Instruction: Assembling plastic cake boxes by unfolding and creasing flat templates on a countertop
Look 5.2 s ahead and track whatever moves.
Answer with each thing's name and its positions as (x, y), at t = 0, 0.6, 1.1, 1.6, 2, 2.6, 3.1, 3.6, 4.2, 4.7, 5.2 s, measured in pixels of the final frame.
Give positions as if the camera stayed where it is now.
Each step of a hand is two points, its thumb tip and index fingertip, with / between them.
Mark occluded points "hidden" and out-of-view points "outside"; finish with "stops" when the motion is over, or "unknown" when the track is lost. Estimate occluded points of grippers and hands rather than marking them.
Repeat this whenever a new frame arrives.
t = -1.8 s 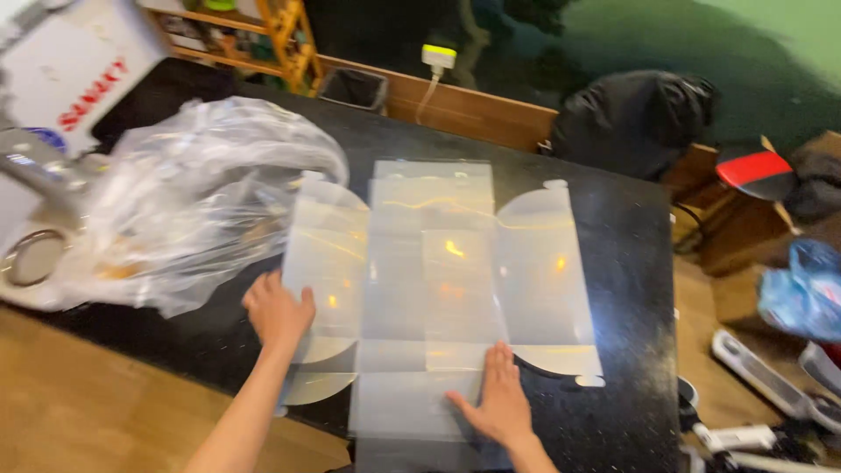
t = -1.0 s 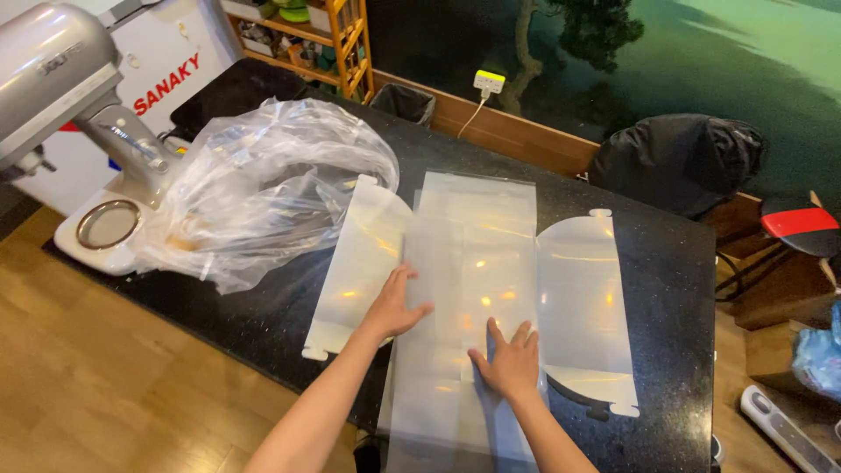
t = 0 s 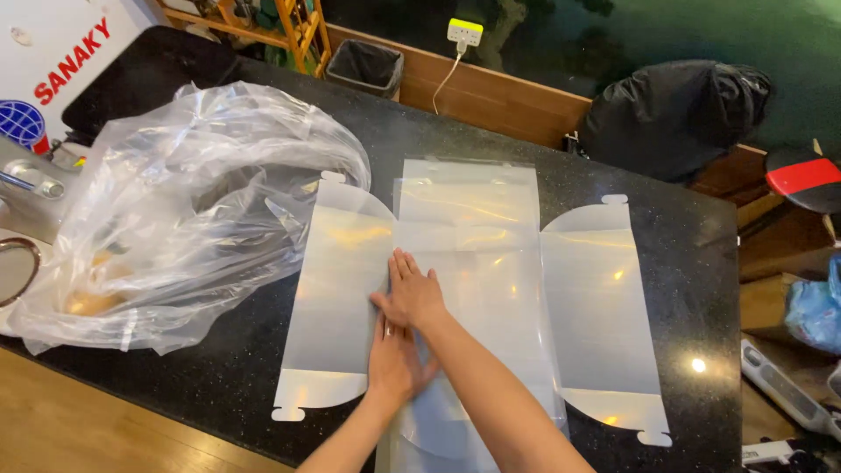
translucent plastic cake box template: (470, 335) (468, 343) (471, 359) outside outside outside outside hidden hidden hidden hidden
left hand: (447, 355)/(416, 301) (434, 380)/(407, 348) (401, 322)/(383, 340) outside outside unknown
right hand: (374, 293)/(395, 258) (521, 313)/(539, 299) (524, 347)/(538, 349) outside/(311, 471) outside outside outside unknown

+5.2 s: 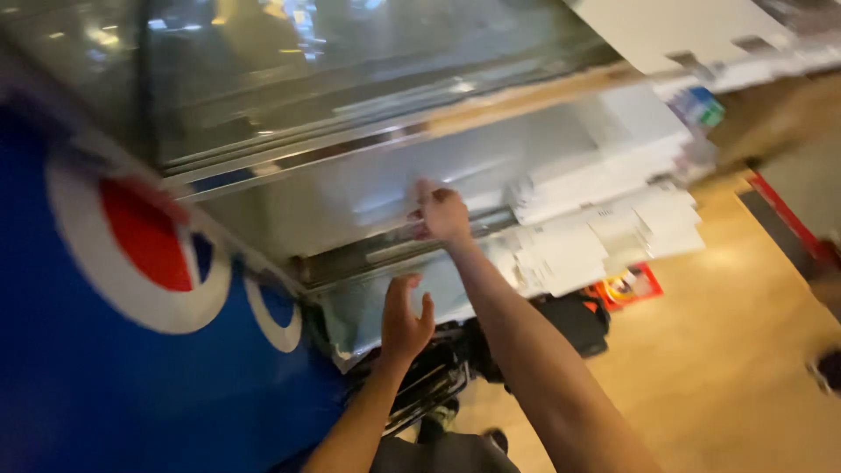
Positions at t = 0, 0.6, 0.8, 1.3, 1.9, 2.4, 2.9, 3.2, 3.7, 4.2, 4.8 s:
left hand: (426, 292)/(422, 276) outside outside outside outside unknown
right hand: (412, 182)/(415, 203) outside outside outside unknown

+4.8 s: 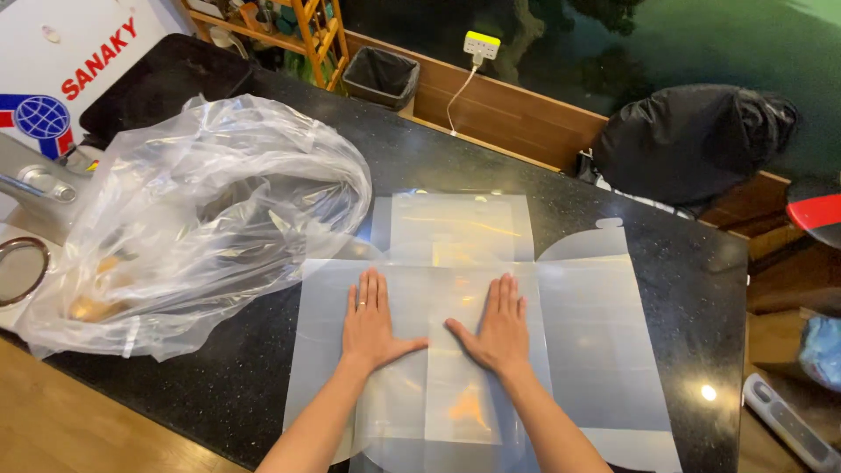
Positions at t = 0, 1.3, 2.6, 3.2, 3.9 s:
translucent plastic cake box template: (440, 344) (458, 361) (393, 463) outside outside
left hand: (432, 347)/(381, 278) (459, 318)/(453, 285) (290, 456)/outside outside unknown
right hand: (444, 323)/(495, 283) (472, 346)/(500, 308) (453, 471)/(469, 462) outside outside

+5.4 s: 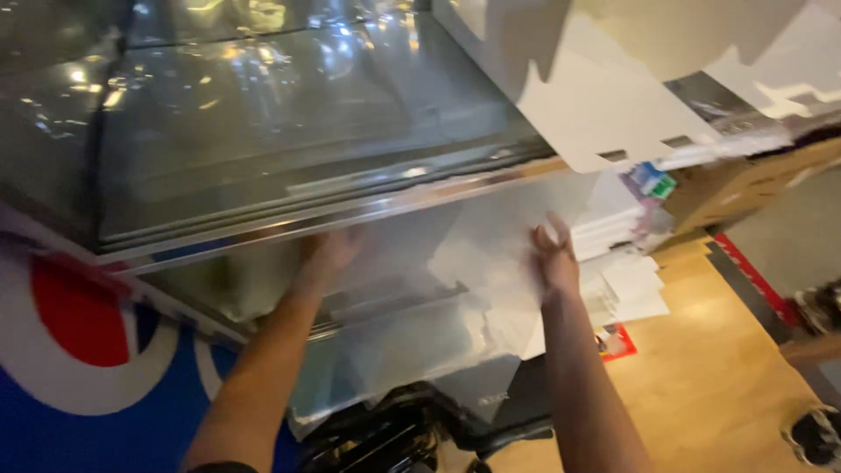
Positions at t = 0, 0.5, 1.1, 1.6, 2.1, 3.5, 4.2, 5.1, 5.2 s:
translucent plastic cake box template: (460, 276) (381, 246) (365, 246) hidden hidden hidden hidden hidden hidden
left hand: (360, 234)/(355, 231) (361, 248)/(352, 246) (405, 355)/(401, 336) outside outside unknown
right hand: (537, 227)/(547, 211) (400, 209)/(436, 206) (365, 247)/(375, 259) outside unknown

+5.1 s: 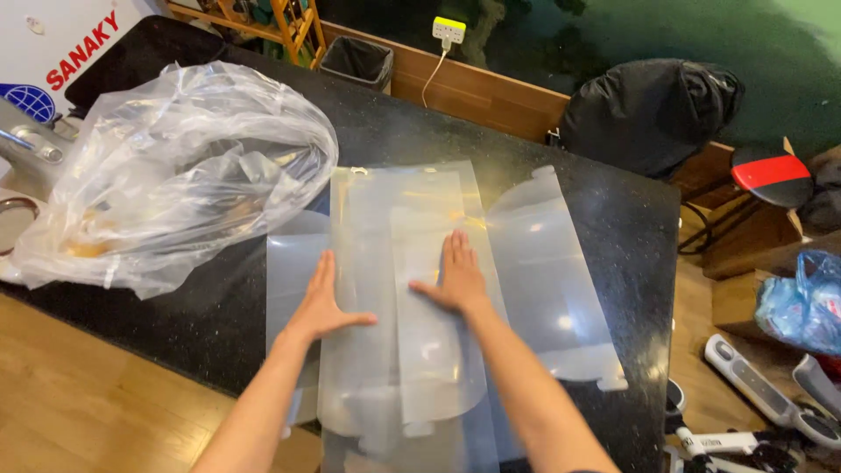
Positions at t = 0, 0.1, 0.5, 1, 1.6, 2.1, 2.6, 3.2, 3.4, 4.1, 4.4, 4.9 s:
translucent plastic cake box template: (405, 315) (397, 304) (393, 286) (399, 300) (395, 317) (391, 318) (378, 312) (402, 333) (383, 376) outside outside outside
left hand: (378, 324)/(330, 256) (385, 320)/(338, 254) (398, 303)/(349, 250) (401, 300)/(346, 249) (393, 294)/(346, 249) (386, 303)/(348, 253) (375, 352)/(343, 311) (344, 291)/(337, 303) (320, 311)/(322, 333) outside outside unknown
right hand: (408, 285)/(450, 239) (401, 283)/(443, 241) (419, 264)/(447, 233) (418, 331)/(449, 293) (423, 378)/(454, 334) (357, 280)/(361, 249) (338, 278)/(347, 244) (459, 300)/(477, 303) (447, 328)/(452, 333) outside outside outside

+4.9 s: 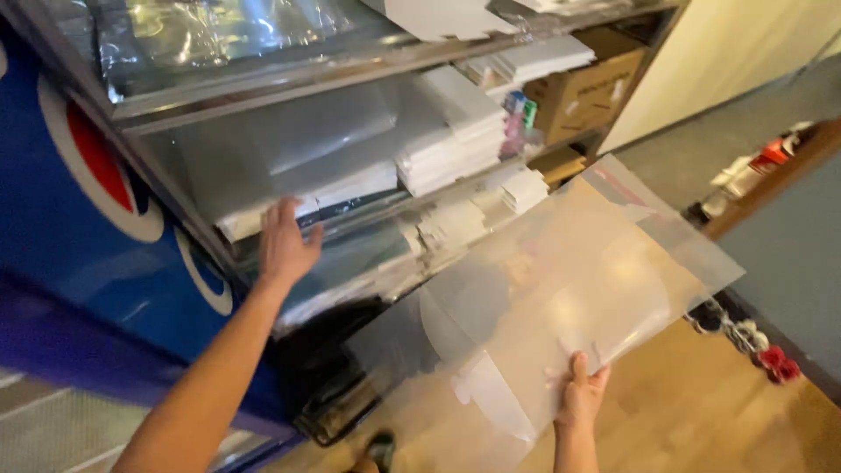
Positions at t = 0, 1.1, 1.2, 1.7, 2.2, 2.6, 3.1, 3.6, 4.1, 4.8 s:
translucent plastic cake box template: (539, 315) (424, 197) (421, 198) (406, 143) (321, 161) (318, 162) hidden hidden hidden hidden
left hand: (319, 226)/(301, 206) (314, 120)/(301, 125) (313, 118)/(300, 122) (312, 146)/(293, 141) (322, 173)/(297, 152) (349, 233)/(344, 220) (491, 359)/(492, 352) outside outside unknown
right hand: (579, 355)/(592, 350) (496, 209)/(500, 210) (493, 204)/(497, 204) (443, 142)/(454, 138) (338, 133)/(354, 135) (329, 149)/(338, 164) (529, 419)/(525, 424) outside unknown

